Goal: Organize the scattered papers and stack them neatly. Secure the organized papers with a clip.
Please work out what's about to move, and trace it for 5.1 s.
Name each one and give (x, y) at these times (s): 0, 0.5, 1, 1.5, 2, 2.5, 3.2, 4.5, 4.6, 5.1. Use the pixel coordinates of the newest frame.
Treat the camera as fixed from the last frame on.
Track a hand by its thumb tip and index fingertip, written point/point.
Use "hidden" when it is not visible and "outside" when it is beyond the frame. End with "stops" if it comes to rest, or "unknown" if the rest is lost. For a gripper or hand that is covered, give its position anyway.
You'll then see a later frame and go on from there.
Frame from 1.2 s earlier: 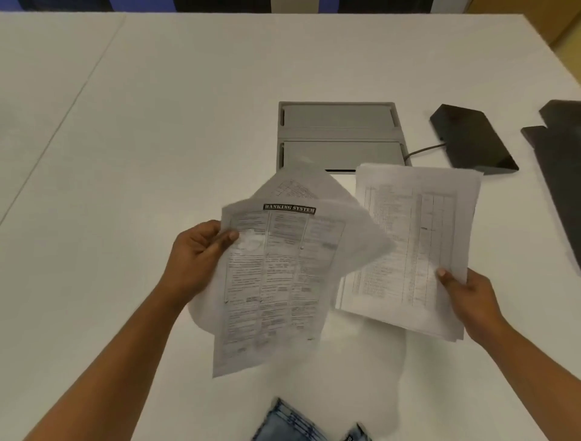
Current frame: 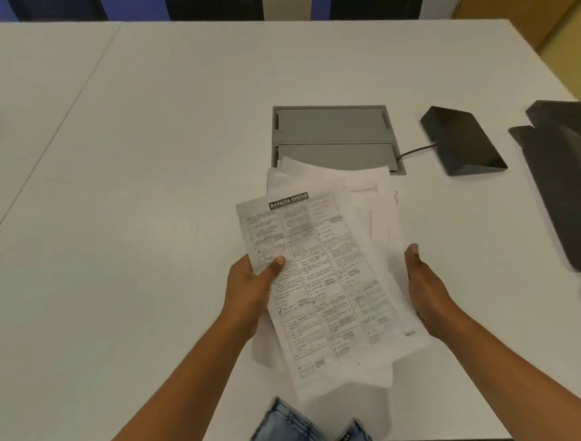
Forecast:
stack of printed papers: (331, 277) (323, 257) (332, 235) (336, 241) (341, 244) (332, 228) (332, 215) (315, 244) stops
black binder clip: hidden hidden hidden (386, 197) (386, 197) (386, 197) (386, 197) (386, 197) (386, 197) (371, 196)
left hand: (284, 258)/(281, 247) (295, 253)/(293, 231) (302, 230)/(302, 219) (297, 208)/(305, 211) (293, 219)/(299, 206) (296, 230)/(298, 217) (303, 222)/(296, 199) (286, 196)/(292, 196) stops
right hand: (406, 246)/(377, 249) (368, 276)/(361, 253) (369, 259)/(364, 237) (364, 245)/(368, 218) (364, 248)/(364, 222) (349, 245)/(352, 223) (351, 226)/(358, 201) (375, 220)/(380, 225) (389, 201)/(393, 202) (376, 194)/(379, 194)

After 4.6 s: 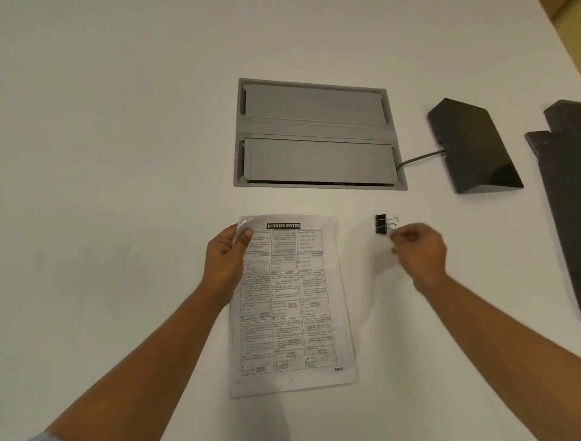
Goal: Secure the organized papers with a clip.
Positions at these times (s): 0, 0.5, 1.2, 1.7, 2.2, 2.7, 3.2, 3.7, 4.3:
stack of printed papers: (289, 303) (289, 301) (286, 310) (281, 310) (283, 306) (286, 297) (282, 286) (279, 280) (280, 278)
black binder clip: (383, 224) (367, 224) (275, 216) (261, 220) (256, 227) (243, 219) (246, 204) (264, 199) (256, 199)
left hand: (251, 230)/(260, 230) (249, 227)/(258, 230) (246, 240)/(250, 243) (249, 239)/(240, 246) (248, 241)/(242, 244) (236, 234)/(237, 231) (243, 257)/(233, 246) (231, 274)/(214, 258) (255, 310)/(226, 276)
right hand: (389, 234)/(395, 237) (372, 222)/(377, 223) (283, 223)/(279, 202) (268, 221)/(271, 212) (260, 224)/(257, 211) (323, 228)/(319, 238) (331, 250)/(328, 245) (331, 284)/(338, 272) (318, 291)/(332, 255)

